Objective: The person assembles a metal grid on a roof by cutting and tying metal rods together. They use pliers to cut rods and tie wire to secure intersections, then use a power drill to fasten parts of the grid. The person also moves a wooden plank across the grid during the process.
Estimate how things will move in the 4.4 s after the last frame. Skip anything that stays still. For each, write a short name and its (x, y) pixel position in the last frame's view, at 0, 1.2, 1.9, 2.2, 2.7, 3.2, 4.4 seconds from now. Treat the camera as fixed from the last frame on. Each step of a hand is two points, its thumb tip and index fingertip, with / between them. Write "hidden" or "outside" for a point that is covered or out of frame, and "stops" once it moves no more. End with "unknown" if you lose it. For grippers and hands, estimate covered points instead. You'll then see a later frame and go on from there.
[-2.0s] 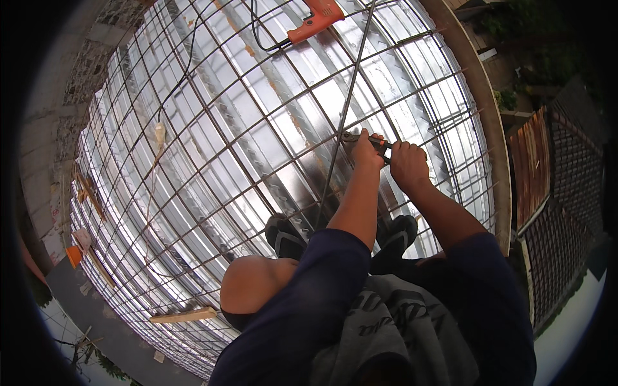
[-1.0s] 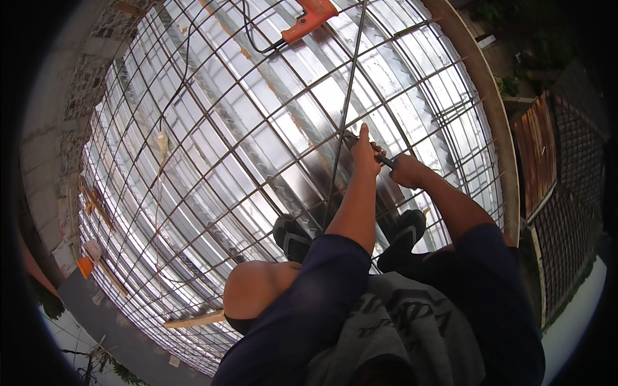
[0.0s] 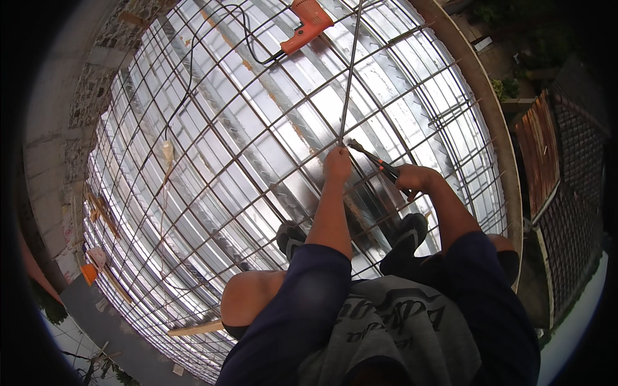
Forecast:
black pliers with orange-marked handles: (378, 162) (454, 130) stops
thin piece of tie wire: hidden hidden (307, 55) (296, 65) (315, 115) (233, 120) (226, 128)
left hand: (344, 146)/(343, 152) (352, 99)/(351, 108) (264, 86)/(275, 83) (226, 85)/(256, 94) (304, 147)/(310, 161) (239, 110)/(227, 100) (153, 125)/(165, 124)
right hand: (398, 186)/(392, 175) (390, 95)/(384, 96) (364, 34)/(347, 41) (355, 48)/(337, 51) (324, 49)/(306, 54) (254, 141)/(248, 143) (272, 132)/(262, 128)

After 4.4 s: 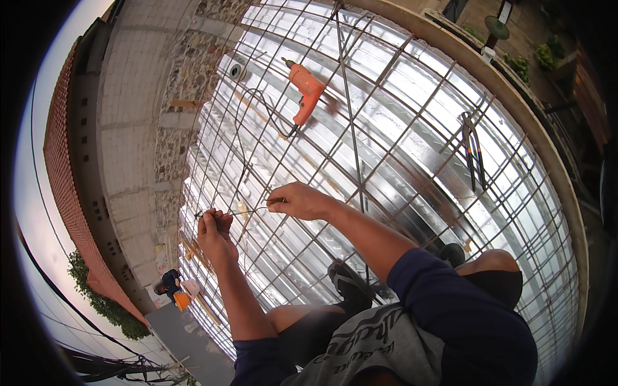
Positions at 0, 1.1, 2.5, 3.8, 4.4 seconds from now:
thin piece of tie wire: (246, 210) (250, 199) (376, 143) (376, 144) (386, 147)
left hand: (205, 214)/(212, 212) (233, 197)/(242, 197) (267, 218)/(266, 207) (262, 194)/(264, 191) (284, 111)/(280, 105)
right hand: (272, 210)/(272, 204) (257, 203)/(264, 203) (382, 151)/(382, 151) (385, 151)/(387, 153) (390, 151)/(395, 152)

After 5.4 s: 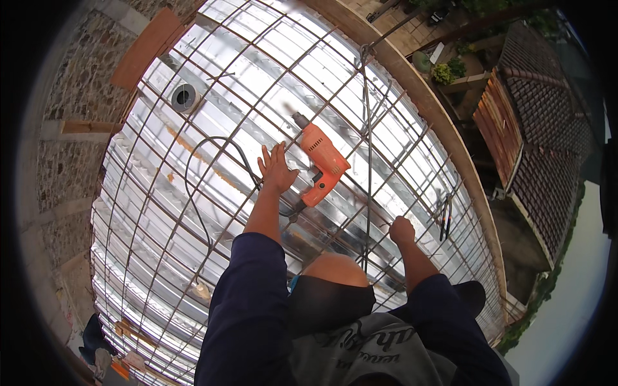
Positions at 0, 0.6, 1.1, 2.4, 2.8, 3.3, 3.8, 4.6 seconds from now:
thin piece of tie wire: (386, 223) (383, 228) (397, 222) (393, 142) (390, 149) (377, 171) (366, 159) (394, 139)
left hand: (295, 173)/(281, 143) (295, 169)/(280, 141) (295, 171)/(280, 143) (289, 171)/(276, 148) (288, 171)/(272, 149) (288, 171)/(275, 149) (325, 138)/(320, 130) (360, 135)/(358, 127)
right hand: (394, 226)/(396, 226) (386, 231)/(389, 233) (404, 224)/(404, 225) (400, 144)/(399, 144) (399, 149)/(398, 153) (378, 166)/(379, 172) (367, 156)/(366, 162) (401, 134)/(397, 136)

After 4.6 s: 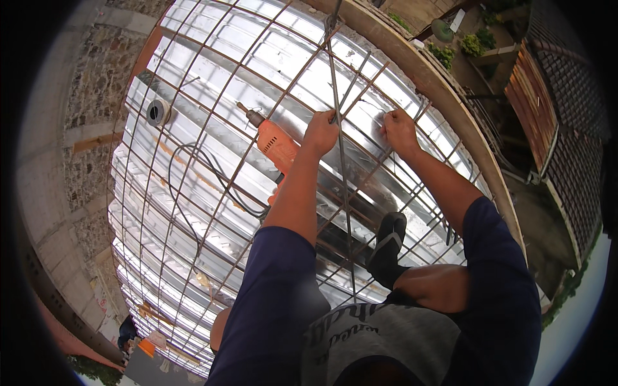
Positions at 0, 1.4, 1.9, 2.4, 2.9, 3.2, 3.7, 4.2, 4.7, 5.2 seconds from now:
thin piece of tie wire: (381, 124) (343, 115) (340, 116) (335, 117) (338, 119) (339, 121) (341, 124) (330, 112) (342, 122) hidden
left hand: (334, 124)/(335, 113) (322, 114)/(321, 106) (324, 113)/(320, 109) (330, 115)/(328, 116) (338, 116)/(336, 115) (340, 117)/(339, 116) (337, 121)/(338, 118) (330, 122)/(322, 106) (273, 135)/(270, 128) (274, 187)/(236, 173)
right hand: (389, 117)/(386, 120) (353, 117)/(354, 116) (350, 118)/(350, 119) (348, 118)/(351, 121) (354, 116)/(358, 114) (365, 115)/(368, 114) (356, 133)/(356, 134) (331, 110)/(331, 105) (352, 129)/(356, 126) (387, 179)/(394, 149)

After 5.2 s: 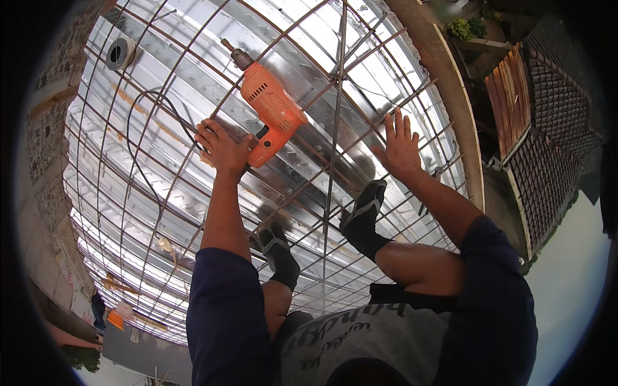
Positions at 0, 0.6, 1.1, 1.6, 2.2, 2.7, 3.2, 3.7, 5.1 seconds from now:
left hand: (250, 138)/(206, 120) (245, 135)/(200, 115) (207, 125)/(176, 110) (298, 203)/(286, 198) (373, 289)/(360, 289) outside/(366, 384) outside/(318, 382) (398, 360)/(399, 357) (314, 384)/(315, 381)
right hand: (377, 144)/(390, 115) (399, 155)/(389, 131) (387, 144)/(387, 128) (394, 219)/(393, 209) (398, 295)/(398, 288) (454, 314)/(452, 309) (468, 328)/(468, 326) (485, 335)/(488, 330) (310, 379)/(305, 373)

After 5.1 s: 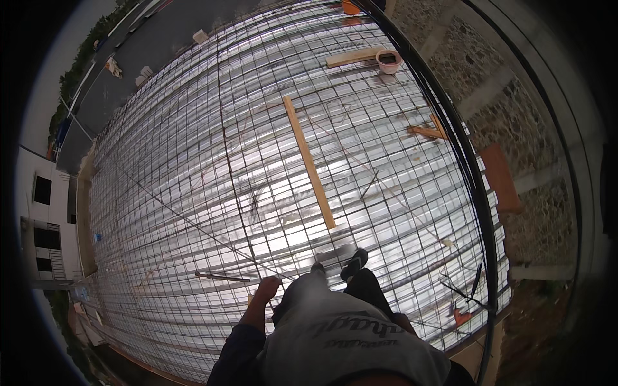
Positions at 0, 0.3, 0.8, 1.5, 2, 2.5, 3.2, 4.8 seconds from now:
long narrow wooden plank: (310, 161) (310, 161) (310, 161) (304, 144) (289, 98) (279, 52) (265, 41) outside
left hand: (281, 284)/(280, 284) (277, 283)/(274, 284) (292, 264)/(283, 256) (276, 244)/(272, 241) (224, 207)/(222, 206) (227, 174)/(229, 175) (278, 61)/(281, 69) outside
right hand: (389, 321)/(389, 315) (379, 279)/(382, 274) (330, 229)/(344, 220) (325, 195)/(332, 194) (303, 115)/(305, 126) (299, 58)/(304, 69) (277, 23)/(288, 35) outside

